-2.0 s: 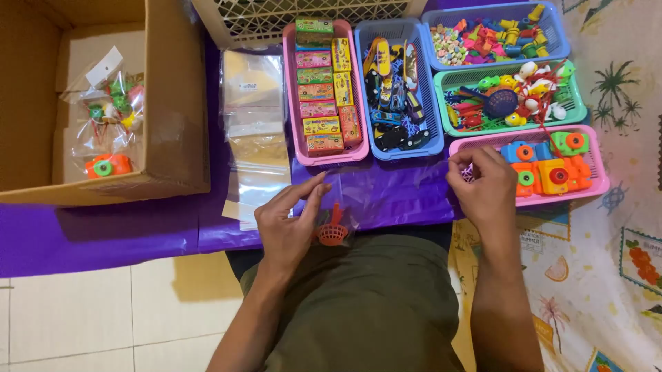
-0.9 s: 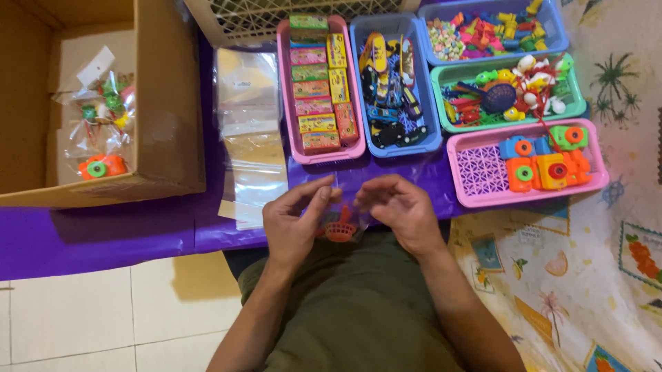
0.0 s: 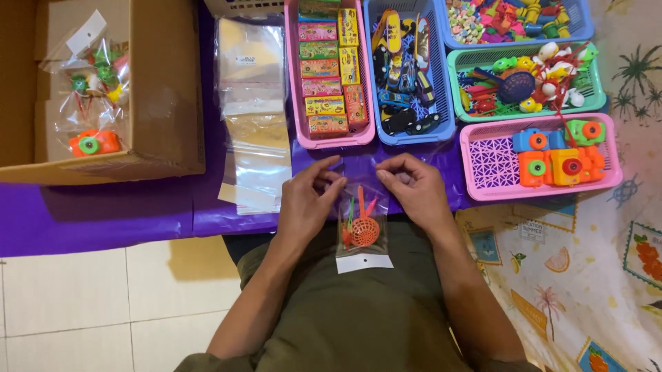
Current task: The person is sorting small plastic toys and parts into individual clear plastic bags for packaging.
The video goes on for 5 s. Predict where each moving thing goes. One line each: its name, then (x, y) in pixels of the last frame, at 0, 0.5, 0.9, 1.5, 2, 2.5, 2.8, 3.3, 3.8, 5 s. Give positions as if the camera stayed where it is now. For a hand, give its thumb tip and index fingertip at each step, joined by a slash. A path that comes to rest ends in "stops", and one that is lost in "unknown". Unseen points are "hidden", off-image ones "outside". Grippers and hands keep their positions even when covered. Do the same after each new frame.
left hand: (345, 181)/(339, 159) (343, 168)/(342, 162) (343, 164)/(344, 152) (345, 165)/(353, 151) (341, 167)/(353, 158) (337, 167)/(354, 165) (338, 167)/(354, 164) (342, 170)/(356, 167) (347, 173)/(355, 166) (358, 172)/(358, 163)
right hand: (379, 172)/(379, 165) (376, 165)/(376, 159) (382, 165)/(379, 156) (391, 165)/(389, 156) (394, 162)/(388, 159) (394, 165)/(387, 162) (392, 164)/(387, 165) (394, 163)/(389, 163) (393, 164)/(386, 165) (393, 164)/(387, 157)

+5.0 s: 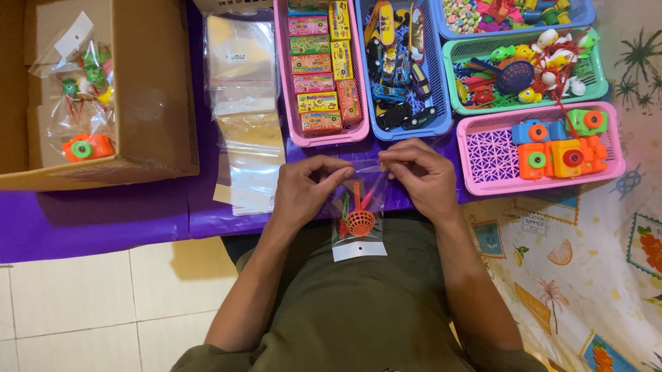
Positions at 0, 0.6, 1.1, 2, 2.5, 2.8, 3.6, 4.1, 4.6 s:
left hand: (352, 170)/(351, 161) (348, 167)/(349, 161) (357, 170)/(356, 164) (358, 171)/(360, 170) (347, 172)/(352, 174) (352, 174)/(357, 177) (347, 172)/(343, 145) (351, 163)/(353, 161) (344, 160)/(349, 161)
right hand: (387, 161)/(381, 154) (382, 163)/(380, 147) (376, 169)/(383, 145) (378, 173)/(385, 143) (391, 170)/(394, 152) (382, 175)/(387, 150) (389, 165)/(393, 147) (386, 168)/(392, 147) (382, 171)/(389, 146)

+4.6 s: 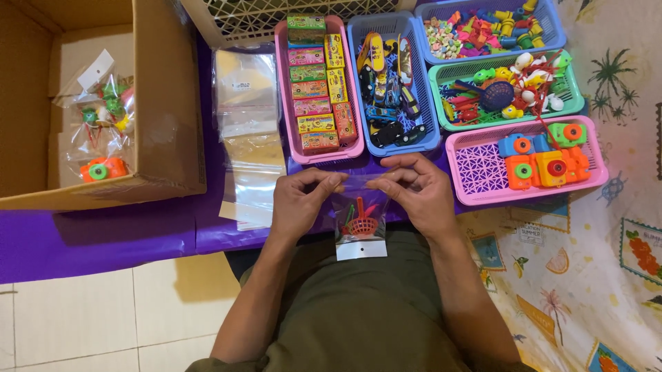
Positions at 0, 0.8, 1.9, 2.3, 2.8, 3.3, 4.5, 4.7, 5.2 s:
clear bag with orange toy basket and white header: (360, 218) (358, 203) (368, 185) (359, 189) (345, 189) (334, 195) (109, 138) stops
left hand: (341, 174)/(345, 175) (339, 174)/(347, 166) (342, 204)/(337, 180) (329, 196)/(326, 187) (307, 188)/(308, 175) (289, 192)/(292, 176) (133, 191)/(95, 173) (131, 186)/(92, 169) (277, 183)/(280, 170)
right hand: (376, 183)/(381, 160) (362, 222)/(363, 190) (382, 188)/(383, 183) (413, 179)/(398, 166) (391, 188)/(384, 176) (360, 198)/(359, 183) (121, 103)/(111, 73) (195, 127)/(172, 102) (346, 203)/(339, 196)

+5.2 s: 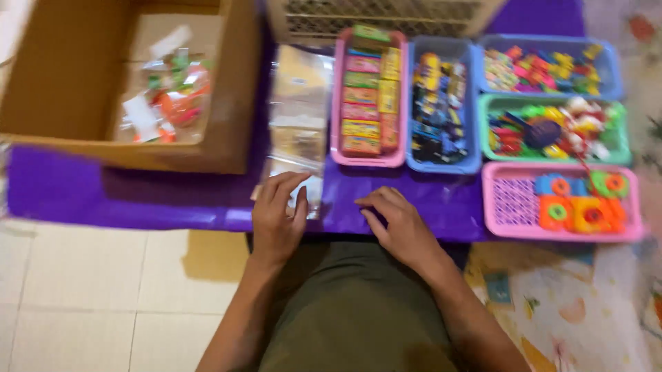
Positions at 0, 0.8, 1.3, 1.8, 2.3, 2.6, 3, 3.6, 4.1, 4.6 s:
pack of small clear plastic bags: (301, 87) (301, 87) (301, 87) (301, 87) (301, 87) (301, 87) (301, 87) (271, 95) (270, 105) (266, 109)
left hand: (302, 186)/(309, 173) (349, 217)/(354, 201) (345, 224)/(353, 200) (269, 173)/(253, 139) (266, 157)/(256, 132) (266, 153)/(254, 131) (270, 153)/(260, 140) (266, 154)/(254, 128) (268, 154)/(253, 125) (268, 152)/(254, 121)
right hand: (363, 213)/(357, 205) (391, 215)/(385, 207) (376, 205)/(370, 199) (290, 152)/(278, 143) (274, 134)/(275, 132) (277, 131)/(275, 133) (285, 143)/(274, 125) (278, 147)/(277, 120) (280, 155)/(266, 142) (270, 130)/(266, 130)

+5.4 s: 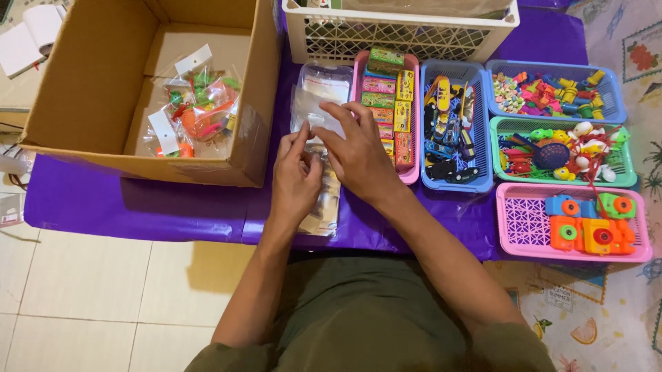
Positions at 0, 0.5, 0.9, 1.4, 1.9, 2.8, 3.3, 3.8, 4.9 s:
left hand: (314, 159)/(303, 122) (317, 161)/(313, 125) (316, 162)/(314, 128) (314, 162)/(312, 129) (316, 162)/(314, 128) (317, 163)/(314, 132) (318, 163)/(316, 132) (317, 159)/(313, 128) (303, 152)/(328, 160)
right hand: (325, 139)/(315, 131) (327, 134)/(324, 122) (331, 133)/(328, 131) (333, 130)/(324, 123) (333, 129)/(330, 123) (329, 128)/(327, 127) (326, 136)/(326, 135) (333, 144)/(334, 142) (322, 184)/(323, 181)

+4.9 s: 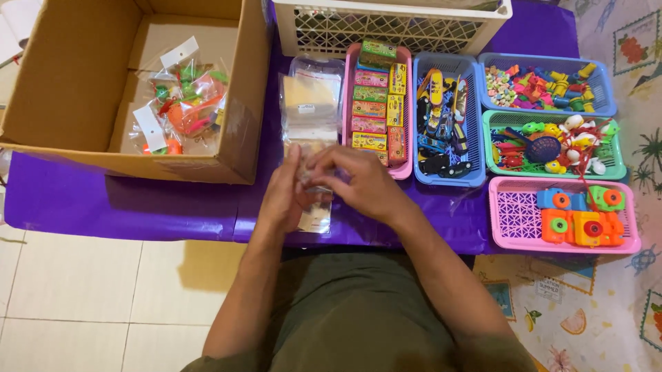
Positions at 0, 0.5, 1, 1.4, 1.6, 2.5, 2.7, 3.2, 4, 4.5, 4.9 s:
small empty clear plastic bag: (308, 176) (332, 174) (357, 186) (386, 201) (390, 203) (391, 204) (388, 216) (395, 210) (390, 209) (401, 211) (401, 211)
left hand: (295, 147)/(321, 155) (317, 155)/(316, 144) (295, 86)/(295, 70) (309, 102)/(303, 89) (355, 127)/(349, 110) (389, 216)/(377, 177) (387, 214)/(381, 177) (390, 218)/(381, 182) (377, 215)/(371, 175) (387, 214)/(393, 186) (396, 211)/(403, 197)
right hand: (314, 180)/(316, 176) (348, 185)/(354, 185) (376, 189)/(383, 186) (419, 179)/(415, 177) (418, 185)/(415, 181) (414, 217)/(420, 205) (413, 217)/(416, 207) (420, 212)/(417, 207) (408, 215)/(421, 200) (436, 207)/(439, 197) (526, 155)/(526, 151)

